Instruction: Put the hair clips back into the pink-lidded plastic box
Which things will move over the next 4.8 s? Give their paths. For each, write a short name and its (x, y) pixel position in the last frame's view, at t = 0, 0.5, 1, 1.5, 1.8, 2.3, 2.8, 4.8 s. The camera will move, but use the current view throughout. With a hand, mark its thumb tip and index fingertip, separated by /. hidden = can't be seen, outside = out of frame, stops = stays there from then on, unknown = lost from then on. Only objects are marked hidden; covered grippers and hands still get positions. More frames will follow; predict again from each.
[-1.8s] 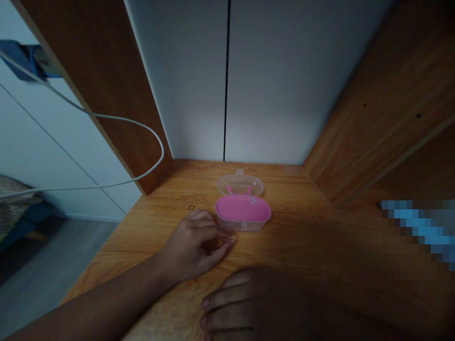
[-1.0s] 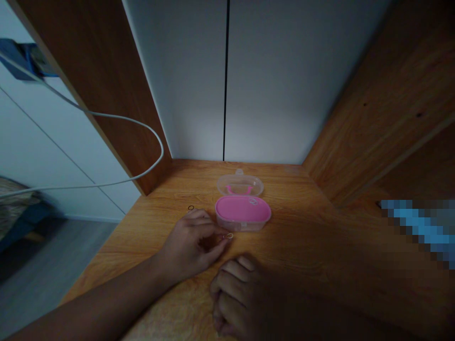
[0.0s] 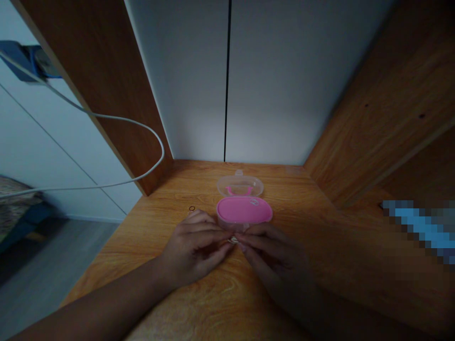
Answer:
clear plastic box with pink insert: (244, 210) (244, 210) (244, 210) (244, 210) (244, 210) (244, 210) (249, 221) (241, 215)
small pale yellow hair tie: (233, 240) (233, 241) (234, 241) (230, 245) (236, 249) (257, 217) (253, 216) (244, 208)
left hand: (230, 245)/(237, 239) (233, 247)/(243, 238) (229, 245)/(242, 236) (228, 250)/(237, 229) (227, 249)/(236, 233) (229, 236)/(231, 206) (233, 245)/(239, 229) (211, 212)/(207, 212)
right hand: (242, 244)/(233, 240) (242, 243)/(235, 242) (241, 242)/(238, 244) (238, 248)/(230, 247) (241, 250)/(238, 251) (257, 219)/(257, 217) (253, 218)/(253, 214) (240, 277)/(233, 273)

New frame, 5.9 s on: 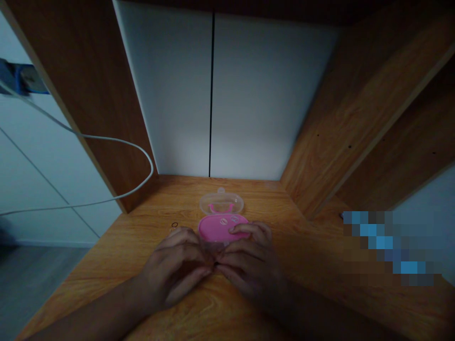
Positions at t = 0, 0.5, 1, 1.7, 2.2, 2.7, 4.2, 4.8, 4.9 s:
small black hair tie: (174, 224) hidden hidden hidden hidden hidden (211, 259) hidden hidden
small black hair tie: (215, 263) (222, 248) (225, 239) (225, 244) (223, 247) (224, 248) (218, 269) hidden hidden
left hand: (202, 266)/(208, 265) (176, 223)/(172, 223) (183, 216)/(181, 220) (201, 257)/(212, 253) (201, 253)/(212, 249) (203, 253)/(211, 246) (211, 265)/(223, 241) (217, 286)/(229, 247) (214, 280)/(229, 246)
right hand: (218, 260)/(220, 262) (222, 247)/(226, 248) (225, 242)/(225, 240) (222, 245)/(224, 244) (222, 247)/(224, 247) (223, 245)/(223, 246) (224, 261)/(216, 265) (220, 268)/(215, 268) (220, 268)/(215, 267)

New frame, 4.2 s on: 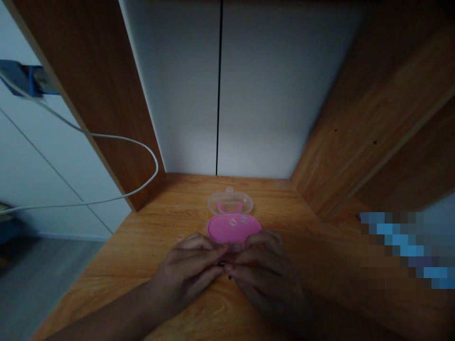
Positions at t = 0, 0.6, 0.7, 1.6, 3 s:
clear plastic box with pink insert: (233, 227) (233, 227) (233, 227) (233, 227) (239, 246)
small black hair tie: (230, 276) hidden hidden hidden (231, 251)
left hand: (222, 269)/(235, 246) (228, 292)/(241, 253) (225, 286)/(241, 251) (218, 275)/(237, 246) (227, 276)/(228, 232)
right hand: (236, 266)/(227, 271) (231, 273)/(226, 273) (231, 272)/(226, 272) (229, 271)/(225, 269) (235, 253)/(236, 250)

